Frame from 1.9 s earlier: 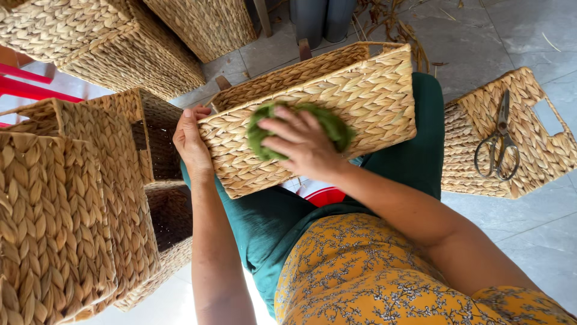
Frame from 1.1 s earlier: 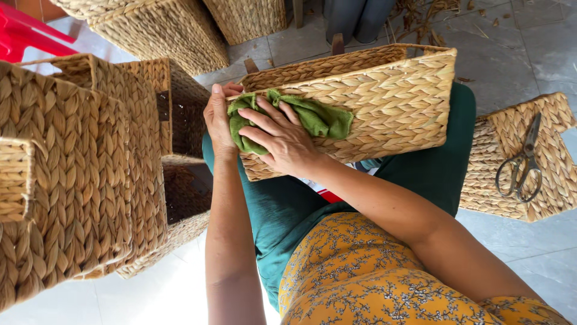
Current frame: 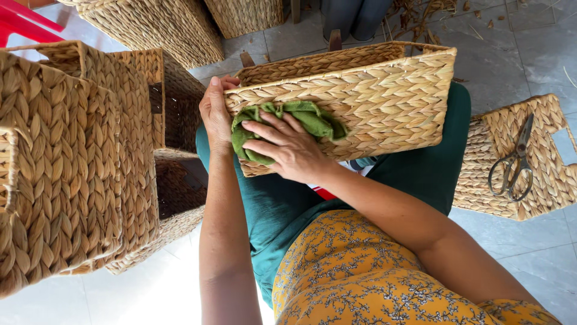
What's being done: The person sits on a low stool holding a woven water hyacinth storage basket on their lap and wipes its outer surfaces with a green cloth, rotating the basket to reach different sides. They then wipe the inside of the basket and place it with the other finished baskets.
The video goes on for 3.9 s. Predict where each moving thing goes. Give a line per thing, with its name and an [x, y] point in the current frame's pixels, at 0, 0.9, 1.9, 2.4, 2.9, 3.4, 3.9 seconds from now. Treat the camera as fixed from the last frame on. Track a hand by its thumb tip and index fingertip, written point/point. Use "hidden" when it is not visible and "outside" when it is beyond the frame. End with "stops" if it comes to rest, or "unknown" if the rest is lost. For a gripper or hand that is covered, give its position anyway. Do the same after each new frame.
woven water hyacinth basket: [341, 108] [341, 106] [341, 105] [339, 109] [336, 108] [336, 109] [350, 118]
green cloth: [284, 128] [287, 148] [295, 153] [420, 130] [352, 124] [404, 105] [308, 110]
left hand: [212, 80]/[234, 91] [214, 79]/[237, 90] [216, 80]/[237, 90] [219, 81]/[239, 92] [212, 80]/[232, 91] [215, 81]/[237, 92] [224, 73]/[244, 75]
right hand: [268, 161]/[249, 145] [272, 188]/[250, 176] [285, 188]/[263, 173] [395, 144]/[400, 130] [329, 148]/[325, 131] [369, 115]/[372, 101] [287, 131]/[271, 112]

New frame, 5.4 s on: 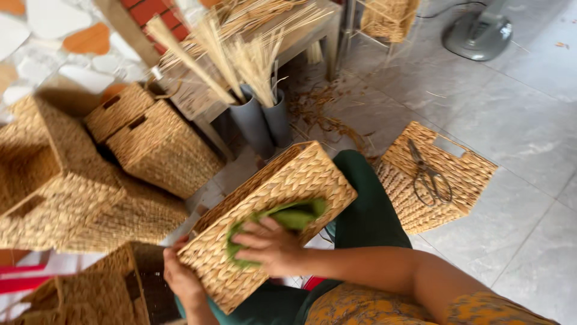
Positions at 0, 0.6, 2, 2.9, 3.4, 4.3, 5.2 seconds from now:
woven water hyacinth basket: [263, 221] [266, 224] [276, 212] [270, 217] [267, 220] [268, 219] [275, 214]
green cloth: [273, 227] [304, 216] [279, 250] [286, 252] [320, 181] [332, 159] [306, 187]
left hand: [166, 250]/[185, 242] [165, 253]/[185, 243] [173, 248]/[196, 243] [165, 254]/[188, 249] [165, 255]/[189, 250] [171, 251]/[194, 248] [175, 247]/[198, 242]
right hand: [257, 262]/[240, 256] [306, 235]/[288, 232] [271, 290]/[247, 277] [277, 290]/[253, 276] [321, 197]/[316, 188] [330, 173]/[328, 161] [299, 204]/[293, 193]

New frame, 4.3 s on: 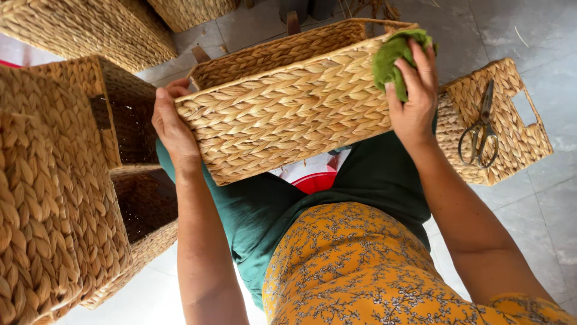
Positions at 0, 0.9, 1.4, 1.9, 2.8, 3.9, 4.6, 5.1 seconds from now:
woven water hyacinth basket: [290, 104] [304, 101] [307, 99] [305, 99] [304, 100] [287, 113] [352, 97] [328, 120]
green cloth: [401, 61] [352, 84] [263, 113] [361, 91] [348, 126] [419, 113] [448, 114] [459, 117]
left hand: [159, 93]/[189, 100] [165, 90]/[195, 95] [160, 92]/[192, 92] [166, 92]/[196, 91] [165, 97]/[193, 95] [386, 46]/[365, 49] [211, 31]/[236, 67] [225, 98]/[230, 114]
right hand: [387, 78]/[395, 62] [332, 101]/[333, 84] [240, 147]/[221, 127] [340, 109]/[343, 93] [332, 154]/[323, 143] [428, 112]/[429, 97] [468, 109]/[457, 90] [459, 137]/[483, 102]

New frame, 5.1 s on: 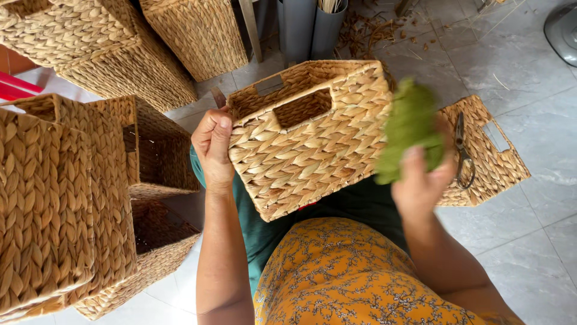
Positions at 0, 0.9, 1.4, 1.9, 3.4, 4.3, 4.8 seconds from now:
green cloth: [410, 131] [356, 137] [337, 147] [344, 157] [394, 115] [369, 100] [286, 159]
left hand: [226, 118]/[230, 131] [226, 111]/[227, 134] [224, 117]/[227, 134] [216, 116]/[220, 138] [238, 113]/[237, 133] [236, 115]/[239, 132] [212, 124]/[225, 140]
right hand: [412, 146]/[426, 118] [320, 160]/[320, 144] [318, 173]/[315, 161] [304, 196]/[295, 180] [365, 128]/[370, 116] [351, 115]/[355, 100] [261, 193]/[243, 182]

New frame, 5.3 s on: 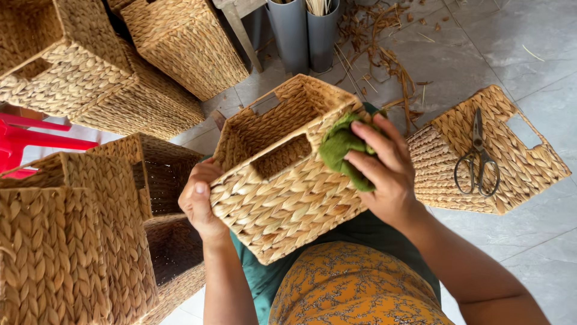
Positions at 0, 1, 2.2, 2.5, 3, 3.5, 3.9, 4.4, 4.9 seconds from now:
woven water hyacinth basket: [287, 170] [278, 160] [298, 163] [299, 161] [299, 159] stops
green cloth: [350, 149] [348, 178] [275, 198] [331, 147] [340, 175] [368, 157] [335, 185] stops
left hand: [202, 185]/[221, 188] [187, 179]/[205, 187] [215, 156]/[223, 172] [218, 151]/[223, 166] [215, 149]/[223, 166] [221, 149]/[226, 163] [215, 147]/[222, 162] [219, 148]/[226, 163] [211, 148]/[219, 163]
right hand: [338, 163]/[347, 150] [340, 194]/[348, 184] [259, 232]/[236, 223] [314, 170]/[304, 158] [301, 203]/[293, 196] [352, 181]/[350, 178] [303, 239]/[306, 203] [337, 187]/[328, 187] [294, 225]/[298, 198]

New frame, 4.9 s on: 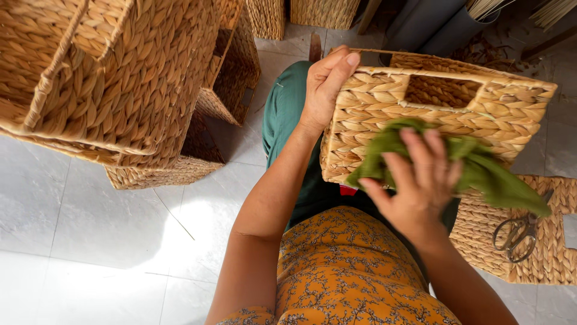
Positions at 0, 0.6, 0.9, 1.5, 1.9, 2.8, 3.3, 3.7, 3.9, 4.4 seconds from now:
woven water hyacinth basket: [433, 121] [429, 129] [412, 124] [404, 123] [414, 126] [415, 123] [420, 128] [409, 121] [407, 120] [404, 128]
green cloth: [442, 164] [477, 166] [435, 164] [475, 140] [378, 146] [387, 153] [483, 171] [417, 167] [373, 162] [473, 167]
left hand: [355, 57]/[342, 78] [357, 68]/[349, 85] [335, 63]/[340, 76] [344, 60]/[344, 82] [335, 59]/[333, 84] [339, 57]/[340, 81] [346, 63]/[338, 84] [337, 60]/[337, 81] [332, 62]/[335, 80] [400, 60]/[413, 41]
right hand: [365, 178]/[390, 158] [453, 173]/[466, 163] [360, 169]/[374, 153] [451, 150]/[468, 138] [337, 162]/[346, 146] [345, 180]/[351, 165] [449, 187]/[458, 183] [359, 182]/[363, 169] [333, 183]/[337, 176] [461, 181]/[483, 174]

